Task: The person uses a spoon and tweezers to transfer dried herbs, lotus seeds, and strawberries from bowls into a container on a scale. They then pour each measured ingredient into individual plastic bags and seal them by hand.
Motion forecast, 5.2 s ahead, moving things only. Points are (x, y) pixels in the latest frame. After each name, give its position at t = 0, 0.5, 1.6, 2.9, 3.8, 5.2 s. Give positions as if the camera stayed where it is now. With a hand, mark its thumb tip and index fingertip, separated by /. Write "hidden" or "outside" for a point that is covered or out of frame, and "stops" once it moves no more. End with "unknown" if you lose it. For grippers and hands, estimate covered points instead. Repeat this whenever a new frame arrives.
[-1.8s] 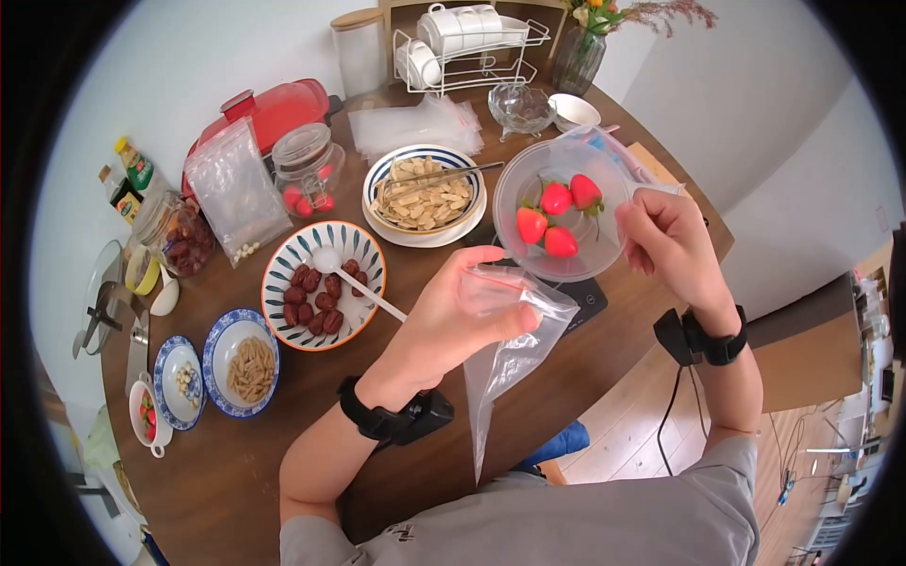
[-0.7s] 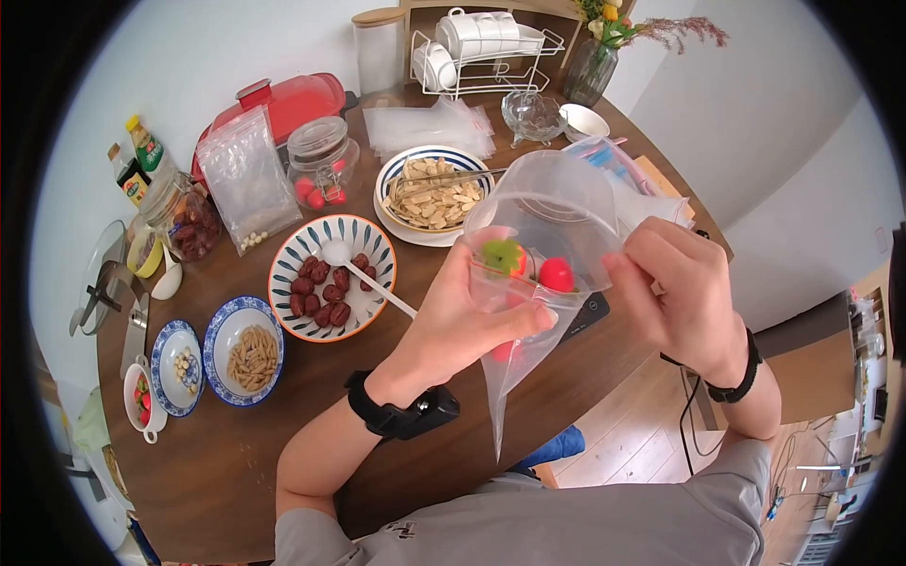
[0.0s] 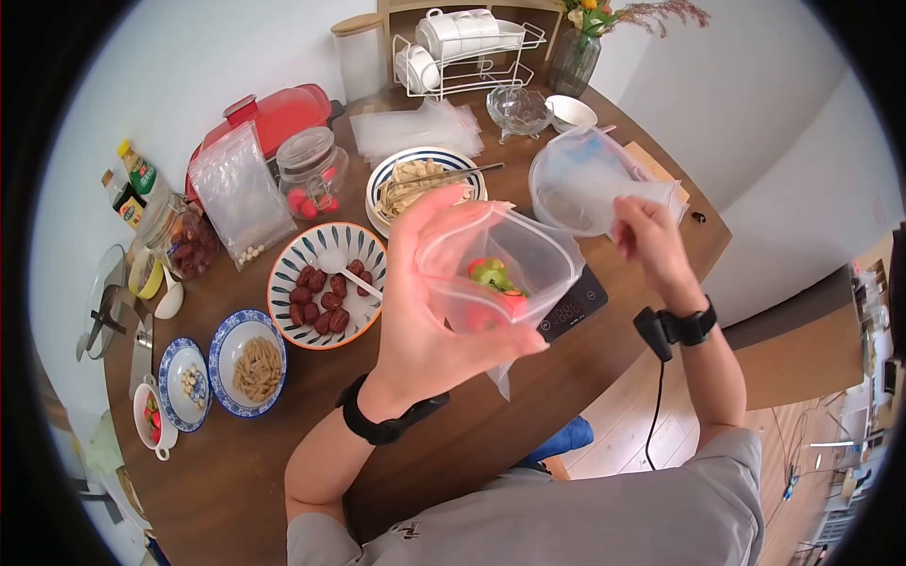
clear round plastic container: (580, 184) (550, 235) hidden hidden hidden (542, 235)
clear zip bag with red seal: (495, 286) (477, 268) (573, 273) (534, 236) (551, 255) (540, 332)
bunch of red strawberries: (493, 286) (484, 271) (539, 320) (526, 317) (531, 338) (510, 369)
left hand: (544, 364)/(462, 184) (526, 339)/(414, 167) (525, 315)/(521, 223) (525, 284)/(539, 276) (526, 289)/(543, 277) (510, 301)/(518, 290)
right hand: (617, 200)/(619, 230) (585, 244)/(594, 276) (624, 278)/(636, 279) (567, 292)/(571, 292) (589, 273)/(583, 272) (596, 302)/(596, 312)

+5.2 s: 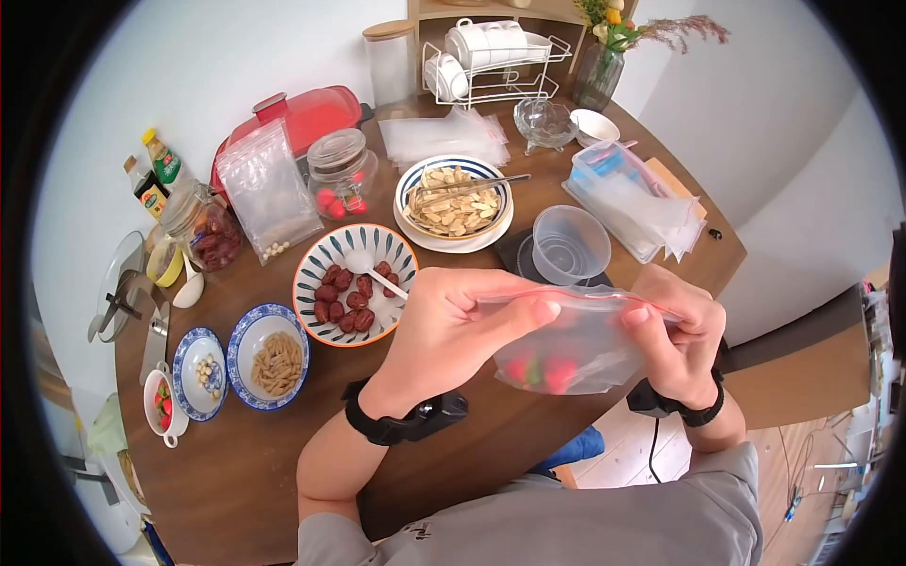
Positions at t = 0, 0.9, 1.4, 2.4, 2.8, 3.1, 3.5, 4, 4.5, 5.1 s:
clear zip bag with red seal: (569, 337) (577, 468) (496, 539) (230, 220) (268, 212) (272, 204) (272, 203) (264, 194) (263, 194) (269, 198)
bunch of red strawberries: (539, 371) hidden hidden (249, 295) (266, 248) (282, 237) (292, 234) (274, 211) (268, 224) (271, 234)
left hand: (543, 307)/(549, 297) (563, 455)/(553, 432) (470, 536)/(440, 518) (142, 204)/(163, 207) (228, 185)/(231, 198) (230, 182)/(230, 184) (297, 257)/(286, 251) (287, 237)/(284, 237) (277, 259)/(280, 243) (281, 266)/(281, 255)
right hand: (622, 311)/(621, 321) (599, 445)/(613, 437) (588, 485)/(602, 473) (612, 388)/(654, 350) (612, 357)/(641, 349) (608, 357)/(637, 351) (607, 366)/(634, 359) (609, 367)/(633, 365) (609, 372)/(630, 370) (608, 372)/(620, 358)

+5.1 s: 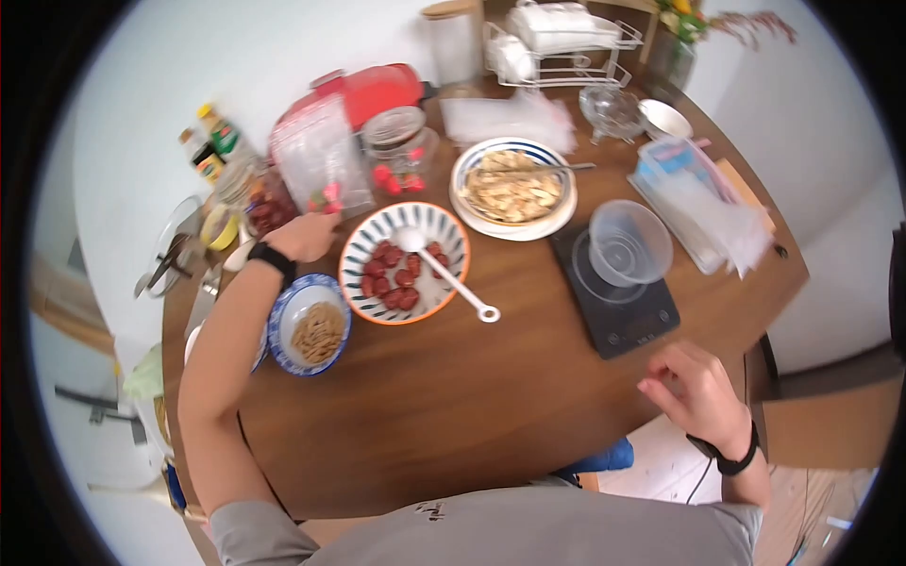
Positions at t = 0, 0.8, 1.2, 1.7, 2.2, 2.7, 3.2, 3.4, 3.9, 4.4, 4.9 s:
metal tweezers: (531, 170) (531, 170) (531, 170) (531, 169) (530, 177) (567, 136) (568, 155) (550, 152) stops
left hand: (333, 237)/(334, 226) (434, 378)/(453, 362) (610, 486)/(619, 490) (625, 459)/(633, 468) stops
right hand: (647, 388)/(662, 375) (640, 384)/(669, 320) (694, 325)/(704, 308) (550, 166)/(549, 151) (534, 178)/(530, 165) (569, 134)/(574, 140) (552, 143)/(576, 166) (537, 144)/(564, 162) (522, 149)/(552, 160) (524, 150)/(552, 160) (529, 145)/(556, 154)

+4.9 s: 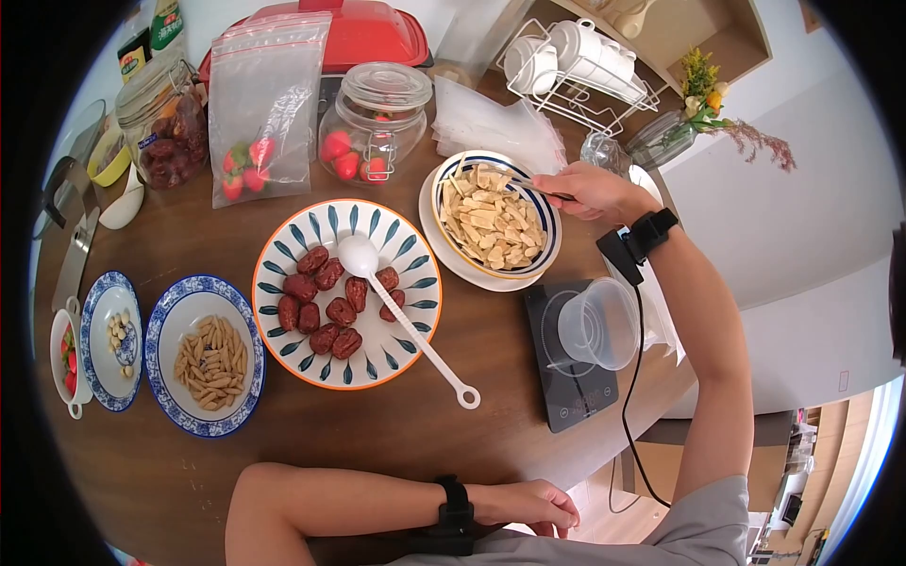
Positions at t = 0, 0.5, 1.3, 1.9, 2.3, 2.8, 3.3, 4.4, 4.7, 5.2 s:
metal tweezers: (529, 185) (560, 189) (677, 299) (677, 310) (570, 185) (509, 183) (502, 201) (501, 208) (505, 201) (544, 196)
pinch of dried herb slices: (490, 178) (513, 177) (632, 274) (590, 325) stops
pinch of dried herb slices: hidden hidden hidden hidden hidden hidden hidden hidden (490, 216) (525, 203)
right hand: (536, 180)/(563, 203) (560, 179)/(587, 207) (675, 286)/(690, 316) (683, 311)/(690, 323) (579, 179)/(593, 193) (512, 175)/(543, 176) (501, 197)/(542, 194) (504, 207)/(537, 208) (507, 197)/(537, 206) (545, 191)/(582, 200)

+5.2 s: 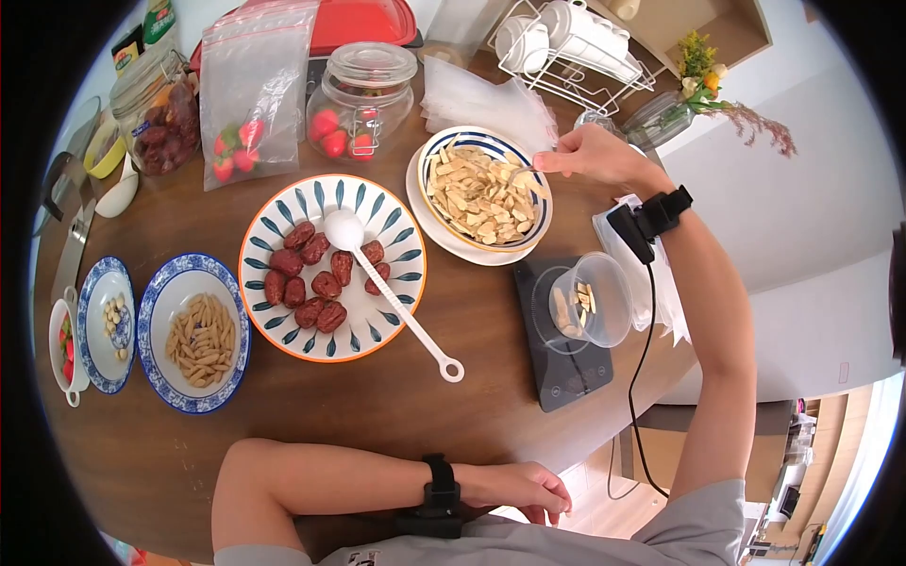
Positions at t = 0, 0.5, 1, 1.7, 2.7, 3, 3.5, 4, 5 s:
metal tweezers: (531, 168) (643, 262) (643, 234) (539, 183) (533, 187) (550, 177) (511, 160) (498, 157) (561, 174)
pinch of dried herb slices: (515, 178) (622, 262) (580, 304) stops
right hand: (534, 164)/(573, 174) (644, 256)/(670, 268) (651, 232)/(685, 247) (528, 174)/(576, 193) (525, 179)/(570, 197) (539, 164)/(587, 182) (498, 149)/(541, 169) (498, 154)/(537, 171) (568, 175)/(615, 202)

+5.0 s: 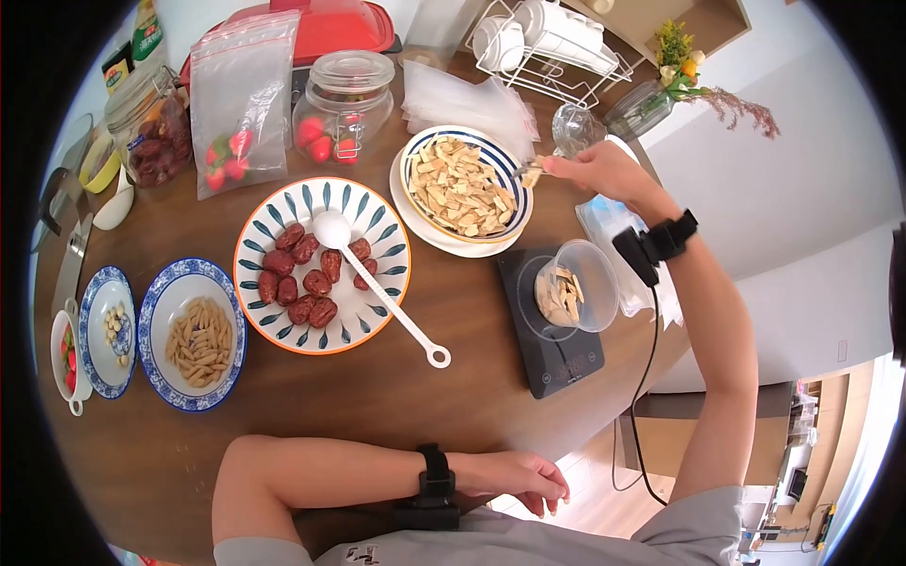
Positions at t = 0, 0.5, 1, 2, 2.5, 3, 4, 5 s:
metal tweezers: (538, 166) (626, 276) (568, 215) (509, 198) (502, 195) (518, 188) (649, 274) (523, 187)
right hand: (544, 165)/(593, 190) (620, 281)/(660, 283) (578, 230)/(594, 213) (541, 214)/(535, 200) (533, 208)/(528, 195) (552, 206)/(548, 193) (657, 290)/(666, 278) (522, 176)/(546, 206)

